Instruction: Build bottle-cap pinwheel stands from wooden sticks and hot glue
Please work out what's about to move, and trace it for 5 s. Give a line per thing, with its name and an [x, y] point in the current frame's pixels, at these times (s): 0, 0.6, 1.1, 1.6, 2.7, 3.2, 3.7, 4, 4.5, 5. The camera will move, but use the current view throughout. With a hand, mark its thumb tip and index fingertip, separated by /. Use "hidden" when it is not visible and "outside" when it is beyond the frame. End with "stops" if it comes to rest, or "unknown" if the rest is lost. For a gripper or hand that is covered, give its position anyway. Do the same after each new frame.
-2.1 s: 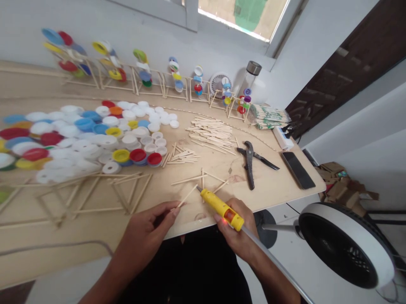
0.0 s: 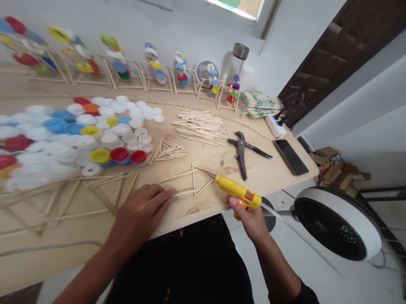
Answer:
yellow hot glue gun: [239, 192] [238, 193] [237, 192] [238, 191] [213, 188] [215, 187] [214, 185] [217, 184] [258, 156] [251, 154]
left hand: [171, 200]/[176, 195] [172, 199]/[176, 194] [174, 199]/[178, 194] [171, 197]/[174, 190] [173, 182]/[176, 184] [173, 183]/[176, 185] [172, 182]/[174, 185] stops
right hand: [230, 198]/[230, 202] [229, 198]/[229, 202] [229, 198]/[229, 202] [229, 198]/[229, 201] [208, 195]/[219, 202] [210, 196]/[221, 203] [209, 194]/[221, 202] [212, 191]/[223, 199] [254, 163]/[254, 160] [257, 156]/[252, 153]

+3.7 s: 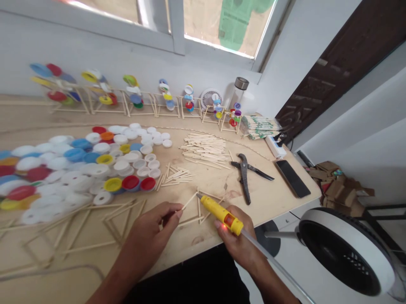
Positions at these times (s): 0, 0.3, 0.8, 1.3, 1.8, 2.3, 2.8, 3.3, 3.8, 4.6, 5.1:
yellow hot glue gun: [221, 215] [223, 213] [260, 182] [253, 176] stops
left hand: [181, 212]/[182, 214] [181, 212]/[182, 213] [181, 210]/[181, 211] [178, 212]/[179, 212] [178, 208]/[177, 209] [180, 206]/[181, 207] [178, 206]/[181, 206] [179, 206]/[181, 206] [175, 204]/[178, 203] [177, 200]/[179, 199] [176, 199]/[178, 199]
right hand: [215, 224]/[227, 232] [218, 220]/[229, 228] [257, 189]/[257, 185] [260, 178]/[255, 175] [266, 186]/[257, 173] [226, 205]/[218, 199] [225, 202]/[222, 203] [214, 202]/[214, 196] [209, 202]/[208, 199] [208, 203]/[205, 199] [207, 203]/[204, 200]

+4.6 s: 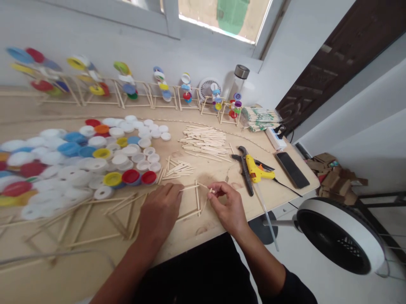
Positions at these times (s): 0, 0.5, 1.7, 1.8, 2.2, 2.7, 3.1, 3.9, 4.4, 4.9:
single wooden stick: [188, 187] [188, 188] [182, 191] [177, 191] stops
wooden stick triangle frame: [202, 195] [201, 196] [197, 198] [197, 199] [196, 198] stops
left hand: [179, 192]/[181, 191] [178, 191]/[180, 191] [178, 209]/[184, 203] [177, 217]/[184, 210] [166, 216]/[170, 203] [176, 217]/[181, 209] [178, 209]/[181, 202] [185, 220]/[191, 219] stops
right hand: [211, 195]/[208, 191] [210, 195]/[207, 192] [207, 197]/[204, 193] [206, 197]/[203, 193] [205, 197]/[203, 194] [206, 197]/[202, 193] [205, 197]/[202, 193] [203, 197]/[201, 193] stops

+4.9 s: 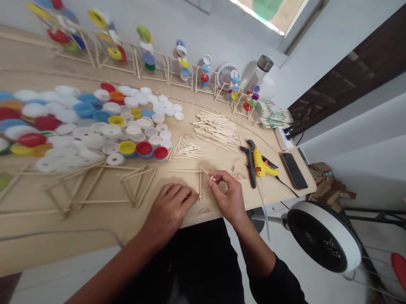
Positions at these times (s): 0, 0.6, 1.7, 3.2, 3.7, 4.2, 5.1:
left hand: [193, 199]/[198, 198] [191, 200]/[197, 199] [182, 203]/[192, 199] unknown
right hand: [211, 182]/[208, 177] [208, 183]/[206, 177] [214, 198]/[214, 185] [216, 215]/[245, 182] [151, 273]/[140, 290] [243, 253]/[242, 247] [226, 181]/[222, 177]

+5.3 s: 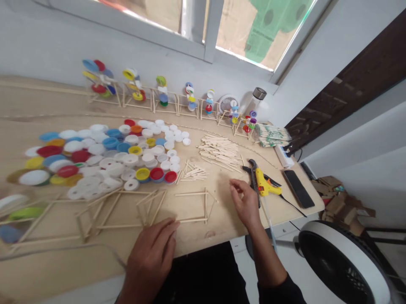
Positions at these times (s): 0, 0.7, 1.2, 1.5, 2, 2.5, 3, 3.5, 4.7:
left hand: [170, 237]/[178, 225] [169, 236]/[178, 227] [170, 235]/[179, 227] [170, 234]/[178, 227] [171, 234]/[178, 227] [172, 234]/[179, 227] [170, 235]/[180, 227] [171, 235]/[179, 228] [168, 242]/[177, 235]
right hand: [232, 187]/[228, 183] [230, 170]/[229, 171] [228, 170]/[226, 172] [226, 168]/[226, 168] [215, 167]/[214, 167] [213, 164]/[211, 164] [213, 161]/[211, 162] [213, 161]/[211, 162] unknown

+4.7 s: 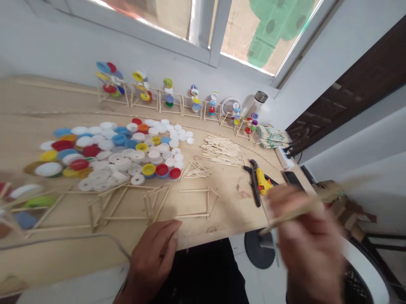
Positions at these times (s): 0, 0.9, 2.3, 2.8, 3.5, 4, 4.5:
small bunch of wooden sticks: hidden [180, 247] [177, 242] [176, 240] [175, 242] [186, 241] [189, 242]
left hand: [172, 234]/[180, 227] [178, 238]/[175, 227] [174, 226]/[166, 222] [172, 229]/[163, 227] [169, 233]/[159, 235] [180, 237]/[170, 235] [183, 239]/[173, 238]

